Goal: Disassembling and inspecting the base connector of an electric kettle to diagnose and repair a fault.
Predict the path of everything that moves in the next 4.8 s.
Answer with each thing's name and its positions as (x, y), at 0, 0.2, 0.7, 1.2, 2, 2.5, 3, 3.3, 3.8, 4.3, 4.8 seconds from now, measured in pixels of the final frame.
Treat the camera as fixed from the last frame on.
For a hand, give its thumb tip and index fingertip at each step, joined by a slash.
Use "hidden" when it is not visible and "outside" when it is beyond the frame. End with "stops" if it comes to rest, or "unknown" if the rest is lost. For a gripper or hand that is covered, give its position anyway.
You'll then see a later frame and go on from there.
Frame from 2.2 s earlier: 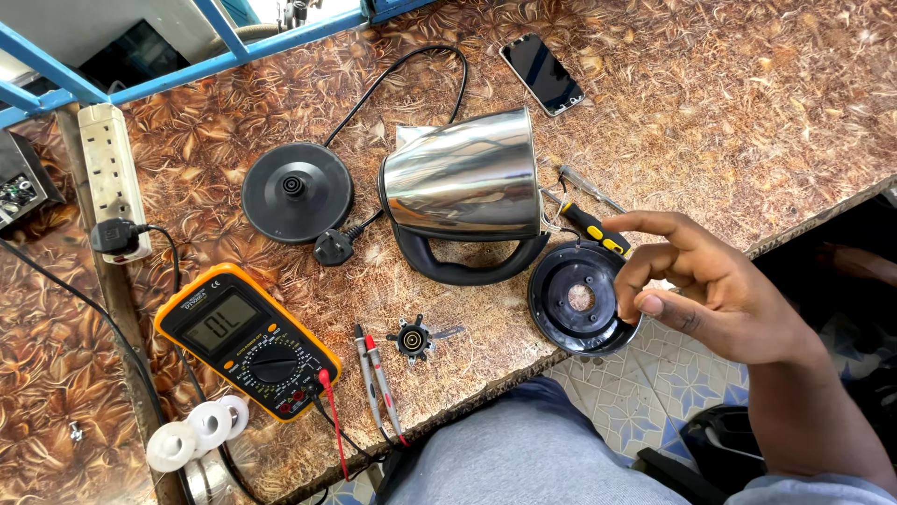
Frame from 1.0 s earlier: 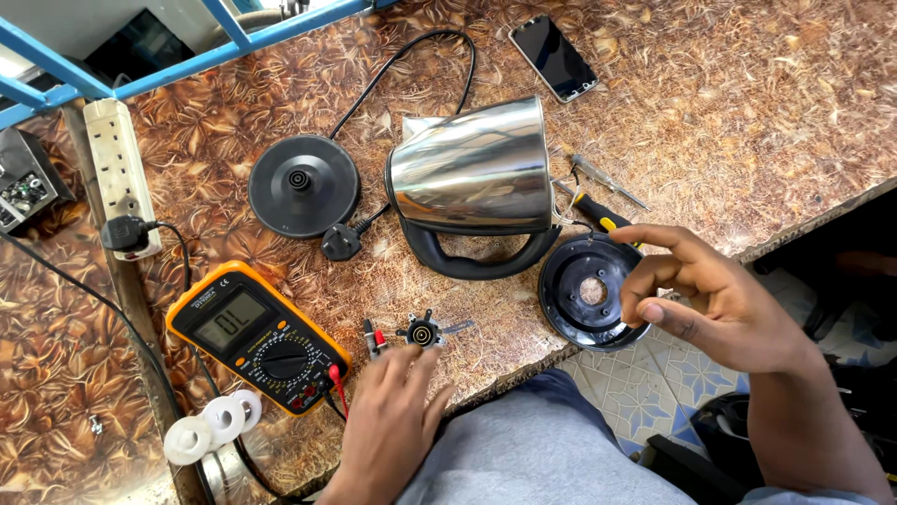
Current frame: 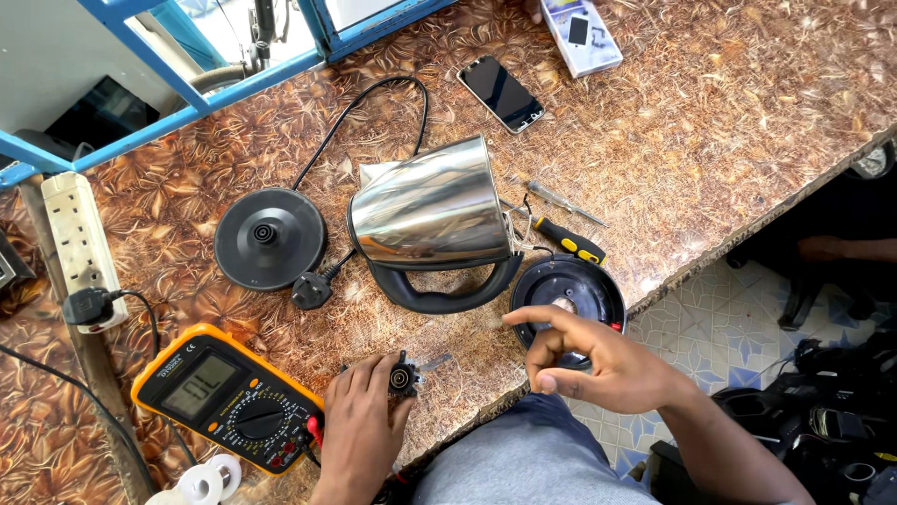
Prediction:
black round kettle connector with brass rings: (401, 377) (397, 377) (371, 373) (359, 369) (392, 377) (395, 383) (397, 391) (394, 394) (391, 387) (395, 382) (404, 382)
thin flat metal blade: (436, 362) (436, 362) hidden hidden (484, 411) (488, 411) hidden hidden hidden hidden hidden
left hand: (414, 398)/(393, 356) (407, 393)/(388, 359) (394, 388)/(359, 367) (382, 382)/(346, 362) (411, 392)/(385, 366) (412, 397)/(390, 375) (412, 405)/(388, 379) (405, 410)/(402, 374) (405, 408)/(402, 350) (395, 407)/(411, 358) (402, 403)/(408, 374)
right hand: (535, 383)/(504, 322) (530, 377)/(502, 317) (465, 386)/(451, 354) (395, 375)/(391, 361) (508, 417)/(489, 405) (515, 422)/(496, 411) (497, 416)/(483, 403) (482, 410)/(473, 404) (481, 385)/(469, 382) (470, 393)/(460, 377) (478, 395)/(464, 372)

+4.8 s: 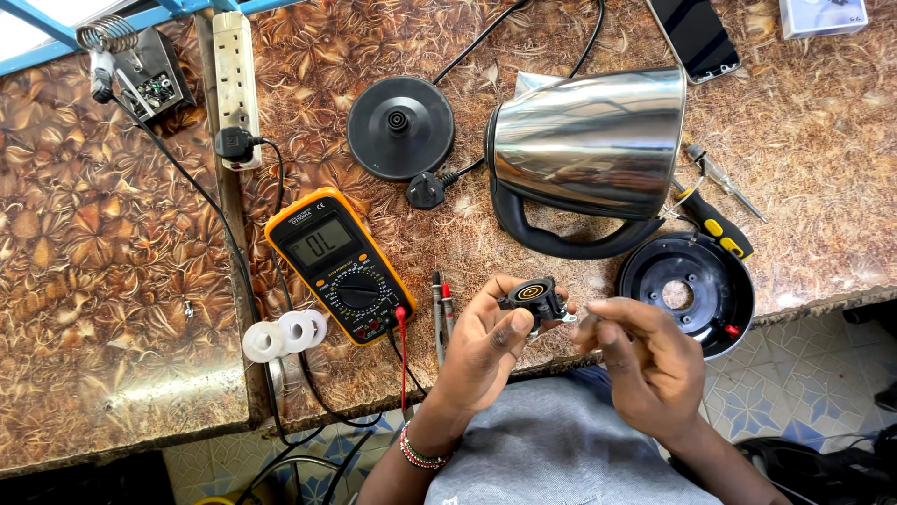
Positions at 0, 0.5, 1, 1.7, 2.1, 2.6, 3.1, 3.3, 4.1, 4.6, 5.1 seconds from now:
black round kettle connector with brass rings: (533, 299) (551, 302) (534, 309) (561, 314) (563, 311) (556, 305) (557, 296) (561, 304) (542, 313) (552, 309) (559, 307)
left hand: (524, 318)/(526, 295) (532, 311)/(557, 286) (512, 315)/(540, 286) (525, 298)/(579, 273) (568, 314)/(587, 282) (535, 297)/(570, 284) (546, 327)/(572, 269) (551, 329)/(577, 276) (507, 311)/(556, 292) (515, 286)/(558, 282) (519, 291)/(556, 280)

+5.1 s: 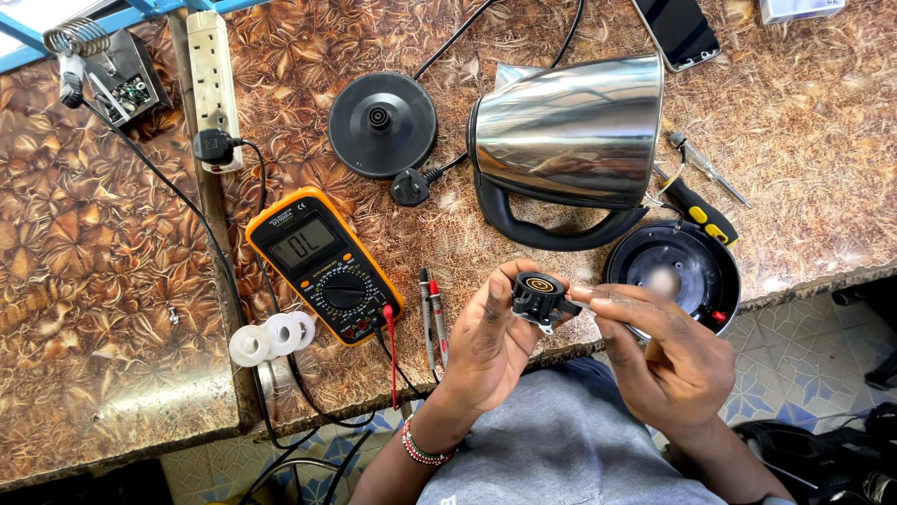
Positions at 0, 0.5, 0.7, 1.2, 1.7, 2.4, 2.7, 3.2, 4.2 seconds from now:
black round kettle connector with brass rings: (540, 296) (536, 296) (536, 296) (534, 311) (546, 303) (568, 313) (565, 316) (572, 343) (565, 337)
thin flat metal blade: hidden hidden (564, 312) hidden hidden hidden (589, 326) (594, 371) (585, 375)
left hand: (499, 282)/(537, 270) (502, 291)/(533, 267) (506, 311)/(541, 274) (506, 335)/(530, 306) (529, 329)/(543, 297) (566, 338)/(581, 295) (548, 333)/(578, 303) (549, 363)/(584, 333) (549, 364)/(577, 328)
right hand: (604, 318)/(595, 305) (587, 328)/(578, 316) (589, 324)/(578, 313) (591, 339)/(583, 335) (595, 332)/(587, 322) (614, 336)/(604, 323) (623, 347)/(612, 332) (618, 384)/(617, 373) (630, 415)/(601, 385)

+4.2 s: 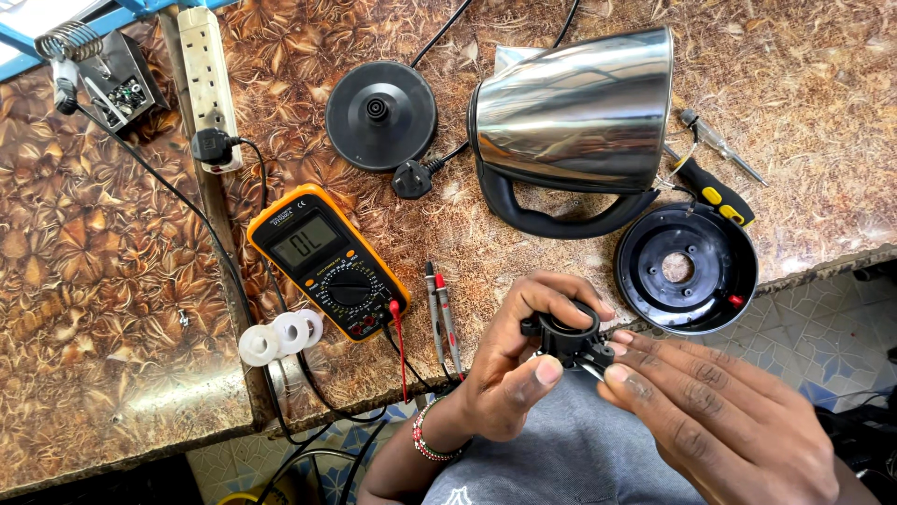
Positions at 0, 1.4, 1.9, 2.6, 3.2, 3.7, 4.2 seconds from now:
black round kettle connector with brass rings: (570, 334) (556, 334) (562, 335) (569, 334) (569, 331) (571, 356) (585, 360)
thin flat metal blade: (593, 370) (593, 368) (584, 374) (586, 372) (604, 376) (619, 380) hidden
left hand: (554, 364)/(583, 323) (536, 316)/(566, 318) (529, 335)/(566, 325) (544, 337)/(576, 322) (574, 372)/(578, 316) (593, 407)/(568, 339) (616, 391)/(612, 330)
right hand: (641, 411)/(610, 381) (629, 380)/(622, 360) (624, 382)/(614, 382) (639, 405)/(605, 378) (626, 374)/(618, 357) (664, 392)/(648, 375) (675, 384)/(656, 363)

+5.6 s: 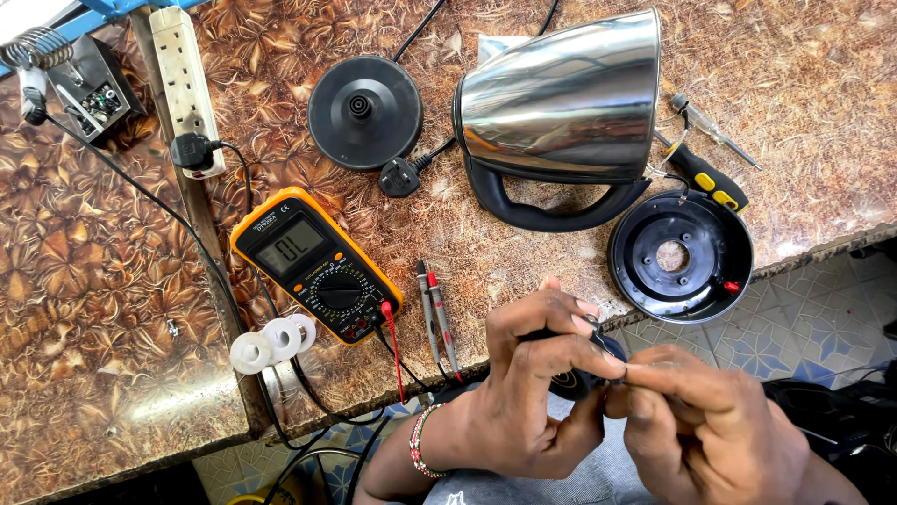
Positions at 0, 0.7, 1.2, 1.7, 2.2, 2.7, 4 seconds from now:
black round kettle connector with brass rings: (576, 370) (572, 374) (557, 359) (515, 409) (519, 405) (514, 394) (501, 352)
thin flat metal blade: hidden hidden (614, 388) (585, 419) (567, 421) hidden (548, 356)
left hand: (588, 381)/(604, 362) (576, 390)/(599, 366) (570, 398)/(585, 324) (454, 466)/(579, 379) (476, 393)/(574, 393) (481, 385)/(558, 386) (512, 407)/(536, 318)
right hand: (640, 403)/(624, 371) (648, 391)/(632, 368) (664, 410)/(648, 376) (645, 430)/(605, 417) (616, 450)/(579, 427) (602, 445)/(570, 427) (574, 382)/(570, 363)

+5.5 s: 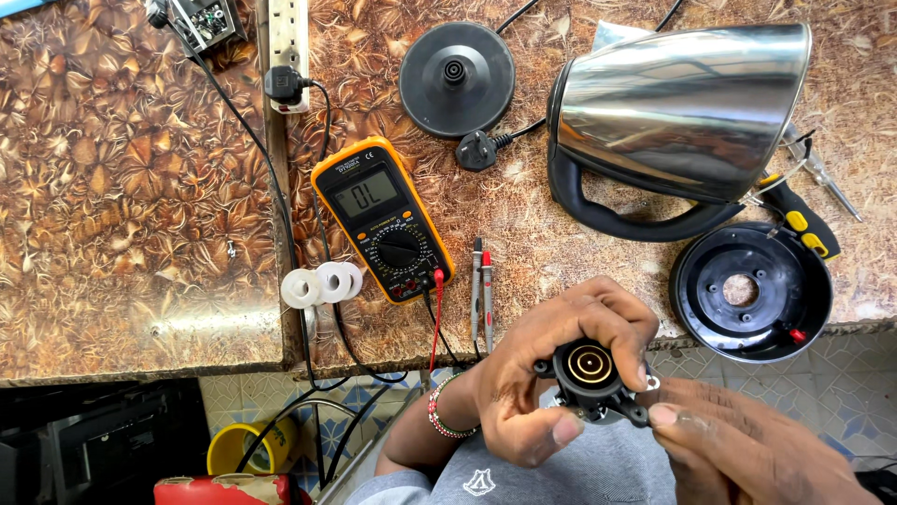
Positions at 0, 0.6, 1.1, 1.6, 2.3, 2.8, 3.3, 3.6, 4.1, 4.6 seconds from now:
black round kettle connector with brass rings: (590, 372) (595, 369) (597, 365) (592, 364) (591, 362) (588, 355) (582, 355) stops
thin flat metal blade: hidden (641, 427) (627, 418) (633, 422) (634, 420) (632, 410) (656, 410) (652, 410) hidden hidden
left hand: (577, 423)/(641, 375) (580, 417)/(644, 375) (580, 411)/(642, 368) (577, 410)/(642, 368) (576, 409)/(641, 364) (574, 400)/(634, 354) (553, 393)/(629, 360) (556, 400)/(630, 363) stops
right hand: (678, 435)/(662, 417) (672, 486)/(658, 426) (671, 471)/(649, 433) (667, 477)/(661, 427) (669, 462)/(657, 426) (673, 444)/(657, 411) (684, 412)/(670, 397) (678, 415)/(666, 398) (649, 407)/(658, 403) (655, 405)/(662, 406)

